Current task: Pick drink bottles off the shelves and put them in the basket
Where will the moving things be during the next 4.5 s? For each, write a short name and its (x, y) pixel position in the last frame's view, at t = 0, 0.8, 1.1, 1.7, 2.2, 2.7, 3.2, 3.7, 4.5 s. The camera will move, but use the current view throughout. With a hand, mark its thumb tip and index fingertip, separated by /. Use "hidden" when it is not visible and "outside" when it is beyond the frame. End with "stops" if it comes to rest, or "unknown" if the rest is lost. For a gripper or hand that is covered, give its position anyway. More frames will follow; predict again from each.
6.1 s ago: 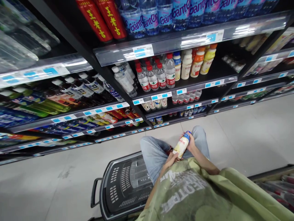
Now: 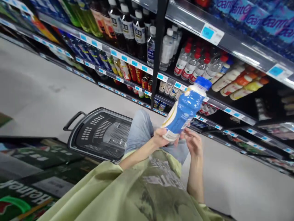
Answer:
blue and white drink bottle with blue cap: (186, 110) (200, 129) (194, 128) (191, 131) (190, 132) (191, 130) (187, 131) (179, 134) (142, 140)
left hand: (165, 131)/(186, 124) (189, 153)/(184, 129) (179, 144)/(180, 134) (173, 138)/(181, 137) (172, 138)/(180, 137) (181, 144)/(174, 125) (171, 139)/(173, 132) (165, 133)/(166, 131) (150, 141)/(149, 138)
right hand: (193, 138)/(188, 132) (209, 126)/(204, 114) (216, 122)/(203, 112) (215, 121)/(205, 116) (215, 121)/(205, 117) (215, 121)/(207, 118) (211, 123)/(202, 121) (183, 130)/(187, 122) (144, 146)/(144, 128)

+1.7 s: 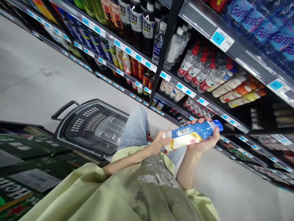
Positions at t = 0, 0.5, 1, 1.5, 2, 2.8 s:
blue and white drink bottle with blue cap: (192, 134) (191, 135) (191, 133) (188, 134) (178, 135) (138, 138)
left hand: (173, 139)/(180, 139) (172, 139)/(179, 139) (180, 146)/(175, 126) (170, 140)/(172, 133) (163, 134)/(164, 132) (147, 140)/(146, 137)
right hand: (218, 127)/(207, 121) (217, 127)/(207, 121) (216, 126)/(208, 123) (214, 129)/(204, 125) (184, 132)/(188, 125) (140, 144)/(142, 126)

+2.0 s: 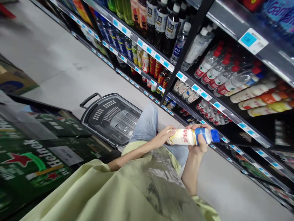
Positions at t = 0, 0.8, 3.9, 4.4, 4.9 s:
blue and white drink bottle with blue cap: (191, 136) (151, 133) (122, 133) stops
left hand: (175, 132)/(175, 131) (159, 136)/(158, 133) unknown
right hand: (199, 134)/(203, 127) (151, 139)/(155, 122) (136, 143)/(134, 137) (145, 139)/(142, 137) (156, 138)/(155, 139)

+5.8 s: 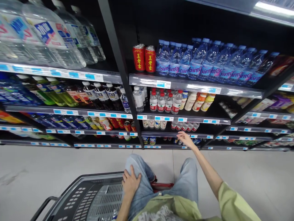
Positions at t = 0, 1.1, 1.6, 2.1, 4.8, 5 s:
yellow and white drink bottle with orange cap: (208, 102) (208, 102) (205, 104) (208, 106) (178, 185) (174, 191)
left hand: (138, 173)/(130, 166) (136, 174)/(129, 167) (136, 173)/(130, 166) (137, 171)/(132, 163) (177, 209)/(172, 188) (165, 204)/(172, 192)
right hand: (178, 136)/(177, 134) (188, 94)/(191, 93) (206, 95)/(207, 95) (208, 96)/(211, 98) (190, 167)/(187, 167) (184, 172)/(183, 169)

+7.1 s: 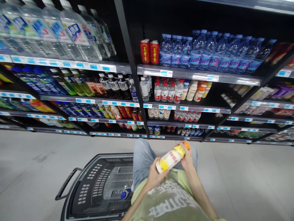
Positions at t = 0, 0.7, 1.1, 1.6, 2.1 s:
yellow and white drink bottle with orange cap: (172, 158) (166, 159) (175, 154) (165, 159) (157, 160)
left hand: (169, 170)/(165, 162) (153, 161)/(164, 174) (168, 151)/(169, 146) (168, 157)/(166, 154) (156, 158)/(156, 157)
right hand: (180, 143)/(184, 143) (172, 160)/(173, 147) (170, 155)/(175, 149) (161, 167)/(162, 151) (155, 169)/(154, 155)

